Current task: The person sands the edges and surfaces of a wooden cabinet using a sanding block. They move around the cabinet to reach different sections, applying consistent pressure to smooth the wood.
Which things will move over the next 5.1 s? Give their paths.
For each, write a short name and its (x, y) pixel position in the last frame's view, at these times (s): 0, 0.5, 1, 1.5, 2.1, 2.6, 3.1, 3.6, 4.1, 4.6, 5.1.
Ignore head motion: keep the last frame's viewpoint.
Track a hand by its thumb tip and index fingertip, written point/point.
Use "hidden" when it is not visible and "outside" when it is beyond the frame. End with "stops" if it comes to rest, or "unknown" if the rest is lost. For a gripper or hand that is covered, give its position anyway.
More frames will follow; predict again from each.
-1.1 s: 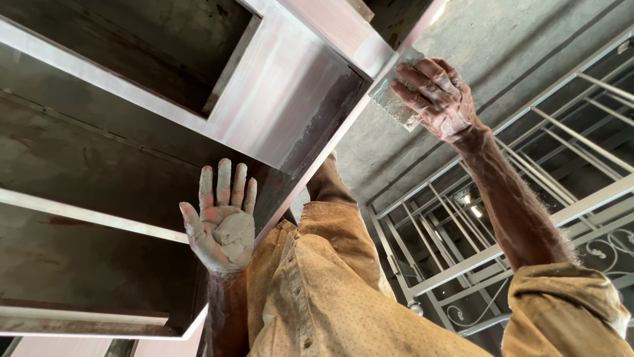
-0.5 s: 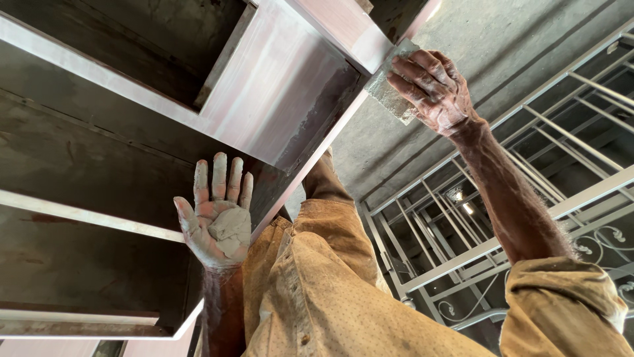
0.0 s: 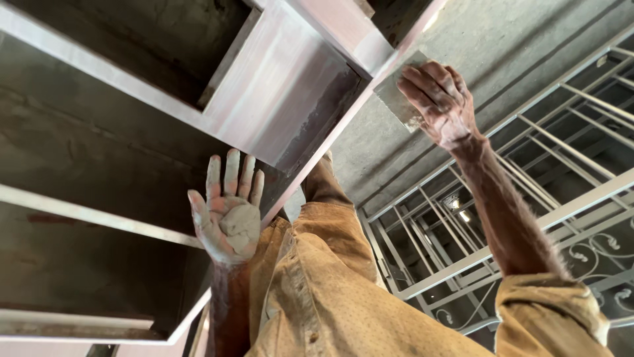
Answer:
flat rectangular putty scraper: (405, 91) (398, 84) (418, 106) (347, 178) (325, 247) (384, 285) (429, 249) (491, 211) (568, 17) outside outside
lump of grey putty: (240, 226) (234, 230) (242, 230) (266, 268) (302, 314) (348, 284) (391, 256) (418, 217) (418, 230) (482, 191) (489, 179)
left hand: (187, 196)/(215, 155) (179, 201)/(208, 161) (186, 200)/(215, 153) (228, 253)/(241, 170) (230, 350)/(250, 251) (238, 324)/(213, 253) (341, 303)/(322, 243) (362, 255)/(331, 197) (367, 264)/(348, 211) (428, 211)/(417, 173) (439, 198)/(428, 162)
right hand: (404, 94)/(403, 82) (397, 84)/(392, 75) (416, 107)/(407, 95) (346, 193)/(343, 166) (334, 256)/(324, 243) (396, 301)/(372, 276) (441, 259)/(423, 253) (502, 221)/(472, 209) (576, 31)/(540, 26) outside/(412, 4) outside

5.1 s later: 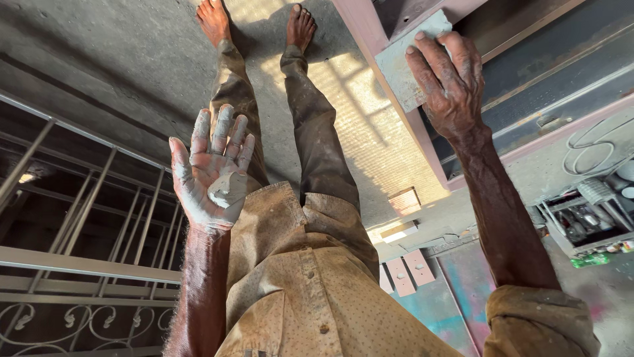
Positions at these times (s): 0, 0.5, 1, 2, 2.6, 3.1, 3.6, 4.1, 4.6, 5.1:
flat rectangular putty scraper: (414, 60) (409, 59) (421, 51) outside (419, 182) (514, 63) (348, 209) outside outside (371, 206)
lump of grey putty: (227, 189) (227, 188) (230, 180) (226, 177) (311, 164) (272, 155) (318, 155) (257, 162) (250, 159) (314, 166)
left hand: (170, 144)/(207, 112) (170, 145)/(206, 113) (175, 136)/(211, 107) (164, 132)/(204, 97) (270, 97)/(321, 79) (207, 78)/(278, 46) (263, 74)/(328, 62) (189, 85)/(262, 56) (179, 88)/(249, 56) (266, 89)/(328, 75)
right hand: (420, 68)/(410, 52) (414, 71)/(406, 55) (426, 58)/(419, 41) outside/(524, 6) (404, 169)/(418, 146) (493, 88)/(519, 62) (361, 212)/(354, 199) (512, 1)/outside (492, 5)/(522, 3) (372, 209)/(370, 190)

